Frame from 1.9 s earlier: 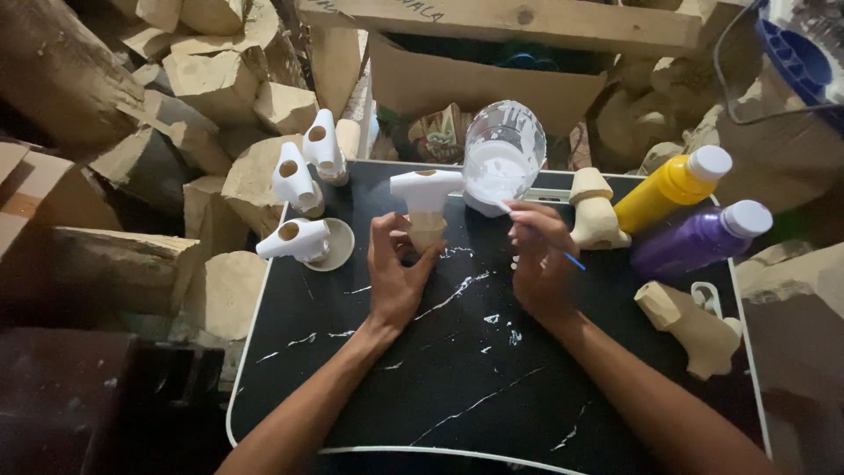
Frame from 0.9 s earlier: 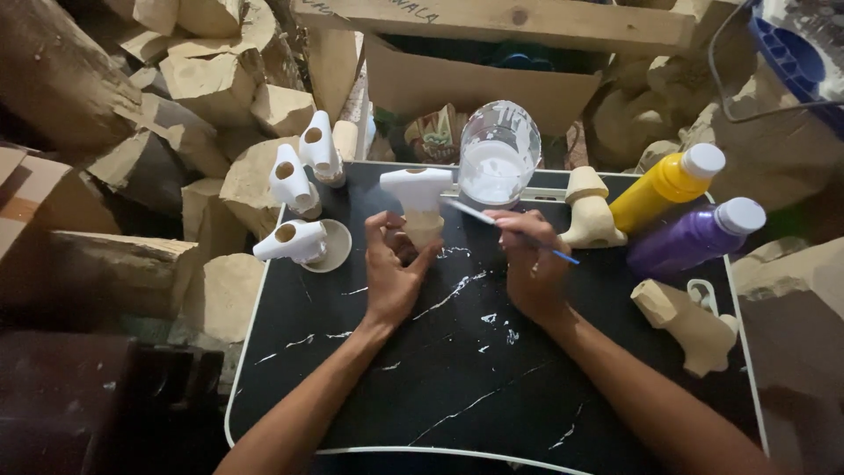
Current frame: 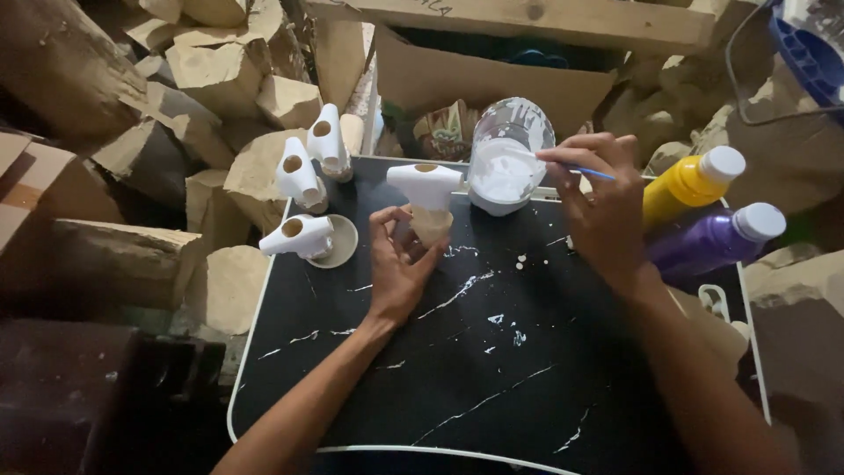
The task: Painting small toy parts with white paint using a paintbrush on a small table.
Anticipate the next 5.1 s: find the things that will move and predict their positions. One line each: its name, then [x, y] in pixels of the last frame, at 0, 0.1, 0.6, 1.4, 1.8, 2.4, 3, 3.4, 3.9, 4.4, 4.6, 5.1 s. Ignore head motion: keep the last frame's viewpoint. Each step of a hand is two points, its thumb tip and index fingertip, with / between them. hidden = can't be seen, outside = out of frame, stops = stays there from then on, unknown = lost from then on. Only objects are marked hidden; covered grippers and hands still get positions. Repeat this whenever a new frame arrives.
blue-handled paintbrush: [564, 166] [561, 166] [539, 165] [620, 147] [500, 231] [485, 249] [487, 257] [485, 253] [484, 242] [488, 250] [478, 254] [489, 250]
right hand: [549, 158]/[539, 155] [542, 162]/[534, 158] [542, 161]/[538, 160] [638, 144]/[646, 140] [510, 238]/[527, 243] [485, 258]/[489, 264] [485, 261]/[483, 270] [485, 262]/[475, 268] [488, 254]/[466, 262] [489, 262]/[467, 271] [480, 264]/[457, 269] [492, 259]/[481, 262]

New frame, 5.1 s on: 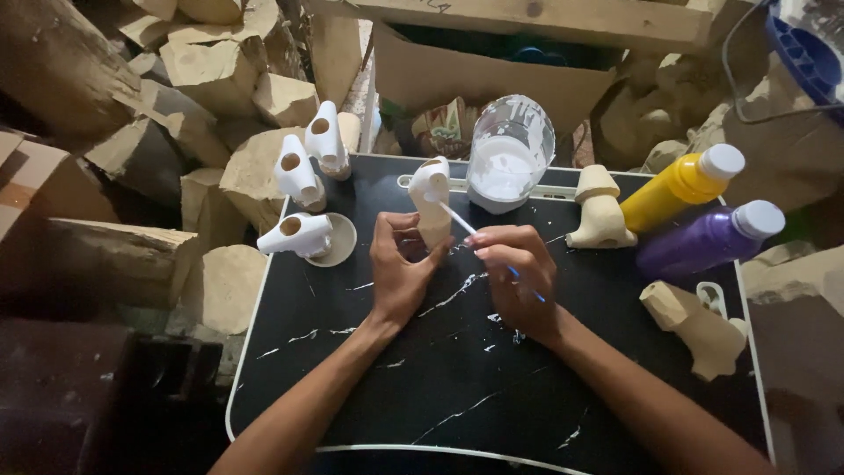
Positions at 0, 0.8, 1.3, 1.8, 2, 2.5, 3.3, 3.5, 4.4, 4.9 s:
blue-handled paintbrush: [488, 248] [507, 255] [513, 229] [507, 233] [505, 239] [500, 241] [502, 234] [515, 235] stops
right hand: [491, 257]/[480, 260] [500, 255]/[503, 257] [510, 221]/[509, 223] [503, 226]/[491, 224] [502, 233]/[489, 233] [493, 237]/[481, 232] [496, 227]/[483, 225] [510, 228]/[494, 225] stops

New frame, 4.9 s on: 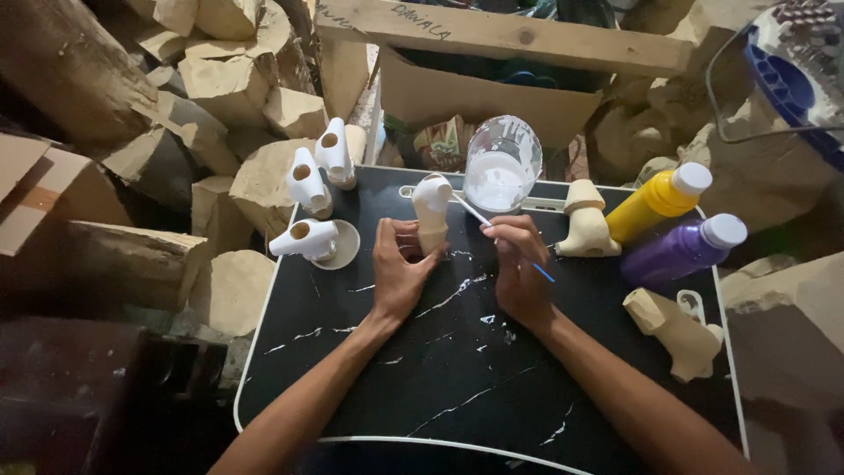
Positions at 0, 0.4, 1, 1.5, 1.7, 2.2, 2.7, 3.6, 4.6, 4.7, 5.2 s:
right hand: [504, 233]/[486, 234] [493, 238]/[475, 234] [504, 235]/[486, 233] [510, 230]/[491, 228] [488, 237]/[471, 242] [498, 234]/[481, 234] [507, 232]/[488, 231] [492, 246]/[475, 243] [496, 246]/[478, 242] [495, 247]/[478, 238] [502, 242]/[479, 238]

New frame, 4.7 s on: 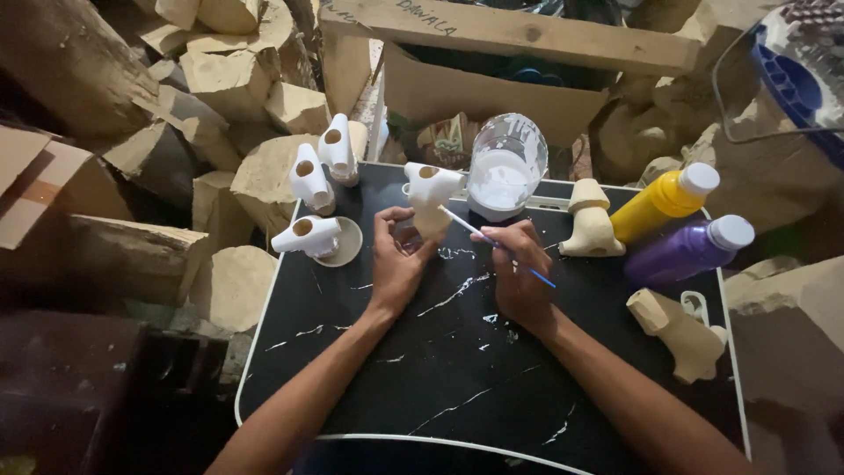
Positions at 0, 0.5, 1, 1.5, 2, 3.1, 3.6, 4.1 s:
blue-handled paintbrush: [497, 247] [503, 246] [526, 235] [541, 168] [520, 159] [508, 221] stops
right hand: [500, 245]/[482, 237] [506, 241]/[483, 237] [526, 231]/[511, 225] [532, 160]/[535, 163] [507, 153]/[514, 157] [505, 220]/[512, 217] stops

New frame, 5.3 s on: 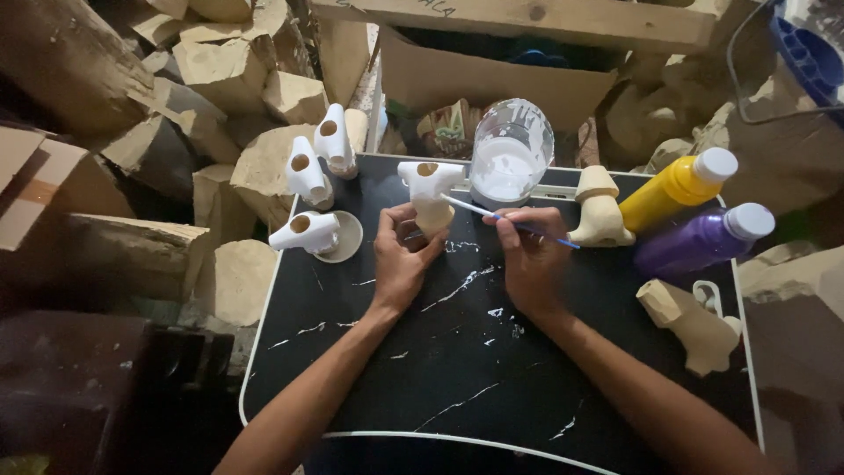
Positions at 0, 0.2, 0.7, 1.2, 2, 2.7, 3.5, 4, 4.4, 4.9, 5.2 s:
right hand: [500, 215]/[507, 216] [501, 213]/[506, 215] [495, 219]/[503, 219] [508, 211]/[506, 209] [503, 220]/[500, 217] [511, 213]/[494, 211] [490, 226]/[475, 220] [501, 226]/[486, 217] [498, 226]/[483, 220] [505, 222]/[489, 216] [505, 227]/[489, 223]

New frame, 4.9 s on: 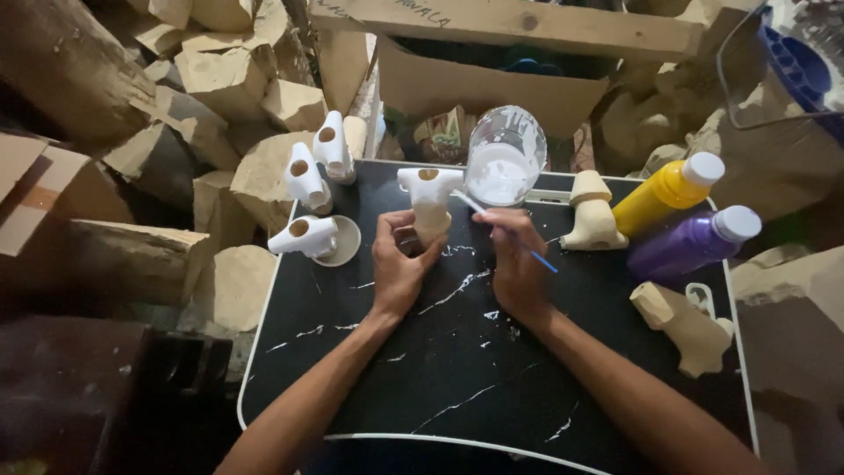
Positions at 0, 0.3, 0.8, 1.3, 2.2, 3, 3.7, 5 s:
blue-handled paintbrush: [505, 231] [502, 233] [498, 235] [497, 240] [500, 236] [512, 231] [557, 155] [540, 159]
right hand: [500, 224]/[484, 218] [499, 229]/[484, 225] [497, 229]/[479, 226] [494, 233]/[479, 233] [496, 232]/[481, 228] [508, 222]/[494, 220] [549, 147]/[539, 150] [539, 151]/[543, 155]

